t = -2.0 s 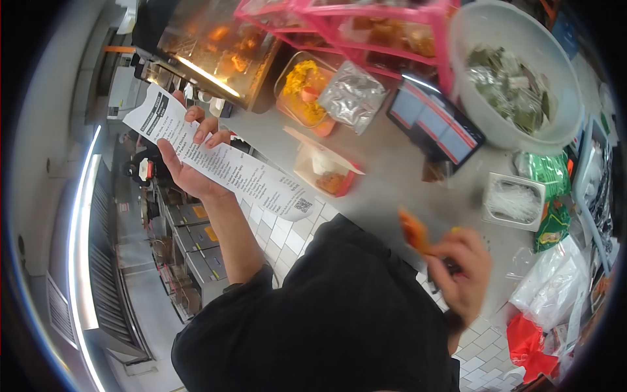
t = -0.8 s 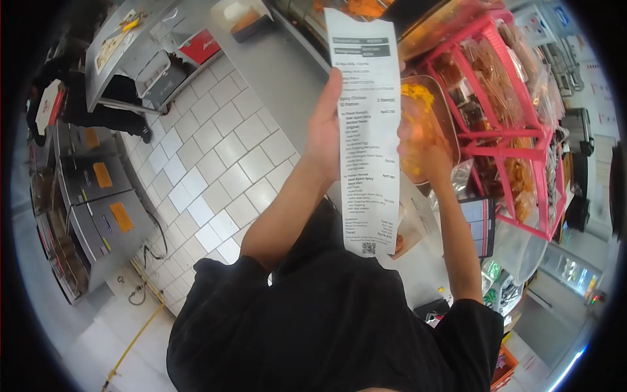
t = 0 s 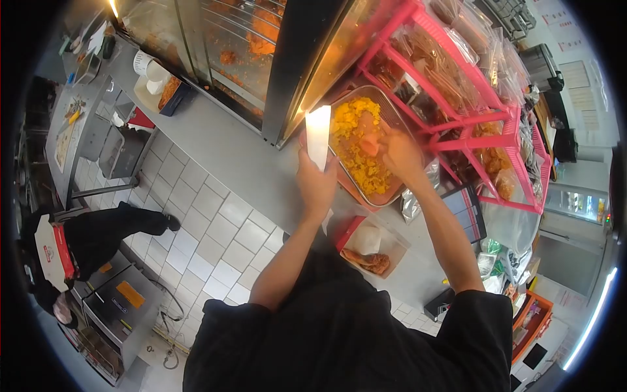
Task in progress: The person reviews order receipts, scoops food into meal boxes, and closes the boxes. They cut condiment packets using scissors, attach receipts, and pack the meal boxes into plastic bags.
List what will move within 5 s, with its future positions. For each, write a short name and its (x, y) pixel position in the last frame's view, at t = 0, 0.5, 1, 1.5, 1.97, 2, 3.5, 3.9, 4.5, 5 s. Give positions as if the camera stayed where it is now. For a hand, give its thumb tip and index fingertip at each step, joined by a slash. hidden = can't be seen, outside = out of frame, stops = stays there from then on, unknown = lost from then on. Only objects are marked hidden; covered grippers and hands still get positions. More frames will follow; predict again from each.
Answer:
long printed order receipt: (317, 137) (316, 135) (317, 133) (382, 166) (422, 280) (425, 288) (230, 264) (306, 264) (301, 274) (319, 259)
small orange serving scoop: (370, 145) (340, 136) (360, 168) (435, 223) (380, 242) (383, 242) (376, 152) stops
small clear packet of yellow-brown condiment: hidden hidden hidden hidden hidden hidden (510, 199) (476, 223) hidden hidden
left hand: (335, 160)/(314, 144) (333, 155)/(308, 140) (333, 155)/(310, 136) (373, 193)/(369, 171) (440, 285)/(451, 261) (441, 291)/(453, 266) (164, 237)/(236, 205) (244, 196)/(349, 208) (232, 192)/(337, 205) (260, 175)/(365, 195)
right hand: (380, 145)/(381, 136) (350, 159)/(344, 154) (382, 169)/(378, 168) (447, 251)/(440, 242) (391, 277)/(395, 268) (392, 278)/(397, 269) (505, 188)/(511, 191) (477, 228)/(481, 212) (367, 268)/(366, 252) (458, 260)/(458, 246)

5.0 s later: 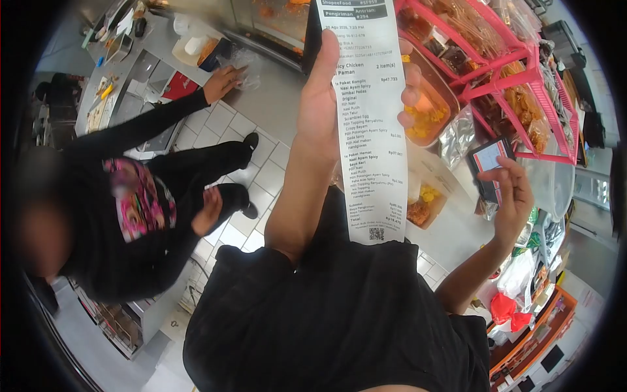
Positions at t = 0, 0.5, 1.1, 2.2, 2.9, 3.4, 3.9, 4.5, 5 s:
long printed order receipt: (369, 118) (408, 109) (452, 111) (444, 286) (534, 237) (487, 244) (476, 233) stops
clear packet of green crispy leaves: hidden hidden hidden (558, 170) (417, 180) stops
left hand: (316, 33)/(405, 45) (354, 31)/(438, 55) (366, 49)/(446, 67) (392, 279)/(398, 215) (514, 212)/(515, 185) (464, 233)/(481, 216) (446, 247)/(472, 218) (439, 246)/(472, 216) (437, 248)/(472, 214)
right hand: (503, 172)/(501, 158) (528, 186)/(523, 179) (574, 200)/(575, 196) (563, 179)/(563, 178) (491, 251)/(494, 244) (464, 260)/(463, 258) (463, 233)/(463, 231) (453, 246)/(452, 245) (464, 228)/(463, 226)

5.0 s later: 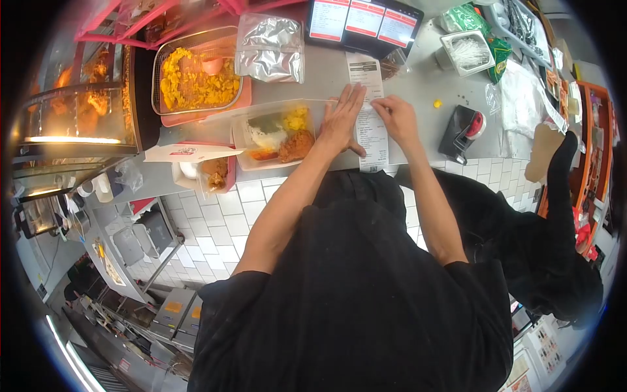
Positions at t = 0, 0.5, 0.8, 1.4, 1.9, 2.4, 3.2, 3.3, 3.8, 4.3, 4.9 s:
cardboard meal box with rice, chicken and egg: (275, 137) (275, 137) (279, 138) (308, 133) (317, 140) (313, 145) (318, 135) (318, 131) (316, 134) (326, 130) (326, 130)
left hand: (361, 156)/(363, 89) (350, 182)/(354, 132) (300, 191)/(303, 151) (320, 165)/(313, 146) (286, 142)/(271, 123) (273, 139)/(275, 142) (302, 163)/(314, 129) (301, 161)/(317, 130) (306, 172)/(316, 151) (315, 163)/(309, 149) (315, 163)/(307, 149)
right hand: (375, 109)/(375, 107) (358, 116)/(360, 123) (323, 128)/(328, 123) (381, 92)/(382, 87) (349, 133)/(357, 119) (352, 126)/(358, 129) (338, 160)/(331, 127) (339, 158)/(330, 127) (348, 156)/(335, 140) (453, 146)/(461, 146) (467, 158)/(462, 153)

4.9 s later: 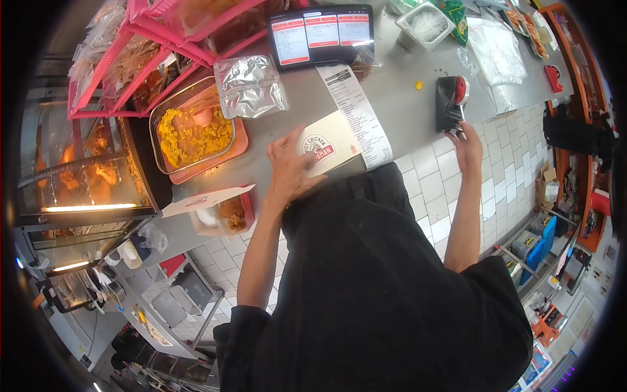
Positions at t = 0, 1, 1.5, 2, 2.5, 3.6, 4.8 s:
cardboard meal box with rice, chicken and egg: (323, 145) (323, 143) (315, 124) (316, 123) (309, 130) stops
cardboard meal box with rice and chicken: (218, 212) (218, 212) (218, 212) (218, 212) (218, 212) (233, 182) (235, 196)
left hand: (321, 178)/(310, 167) (323, 175)/(310, 166) (323, 153)/(310, 151) (325, 161)/(310, 151) (298, 164)/(279, 156) (230, 209)/(226, 212) (211, 218)/(222, 219)
right hand: (464, 125)/(458, 123) (437, 139)/(438, 126) (325, 145)/(340, 137) (327, 147)/(341, 138) (334, 147)/(336, 140) (240, 152)/(238, 146) (230, 171)/(243, 162)

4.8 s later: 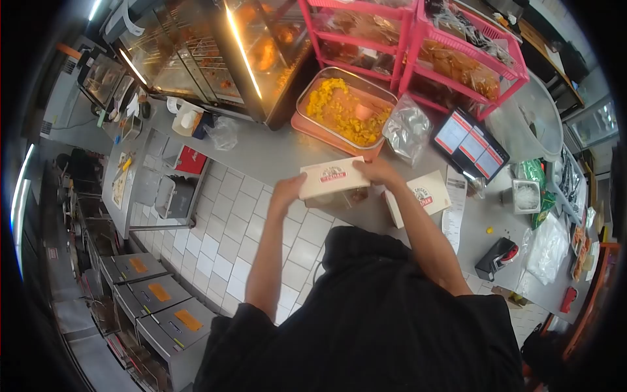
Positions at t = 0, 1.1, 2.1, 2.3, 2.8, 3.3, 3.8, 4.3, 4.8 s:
cardboard meal box with rice and chicken: (334, 180) (340, 183) (336, 180) (339, 181) (336, 187) (338, 186) (352, 186) (384, 189) (428, 187)
left hand: (305, 174)/(303, 183) (326, 194)/(328, 170) (345, 201)/(348, 174) (339, 202)/(347, 181) (321, 213)/(335, 203) (320, 217)/(333, 207) (341, 210)/(335, 196) (373, 215)/(358, 200) (421, 213)/(411, 199)
right hand: (354, 163)/(361, 167) (360, 193)/(357, 168) (361, 198)/(347, 183) (363, 201)/(349, 187) (364, 203)/(348, 195) (363, 208)/(349, 198) (501, 266)/(502, 271) (496, 278)/(493, 272) (485, 281)/(485, 281)

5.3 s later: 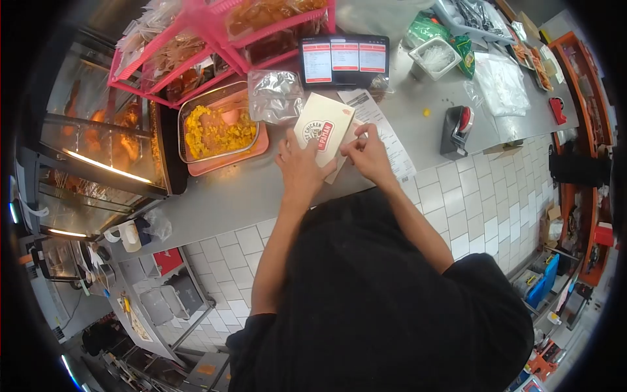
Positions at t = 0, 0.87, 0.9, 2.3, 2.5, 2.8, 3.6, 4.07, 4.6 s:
clear plastic bag: hidden hidden hidden (554, 94) (571, 94) (561, 141) (393, 288) (309, 297) (310, 296)
left hand: (333, 162)/(317, 147) (371, 157)/(372, 149) (376, 160)/(377, 152) (452, 123)/(446, 109) (484, 113)/(478, 99) (530, 131)/(514, 107) (328, 300)/(330, 280) (308, 326)/(309, 321) (325, 286)/(318, 288)
right hand: (345, 146)/(356, 133) (415, 166)/(416, 163) (423, 162)/(423, 161) (569, 82)/(567, 79) (586, 98)/(581, 91) (564, 119)/(554, 110) (423, 264)/(403, 263) (323, 278)/(310, 262) (327, 280)/(321, 276)

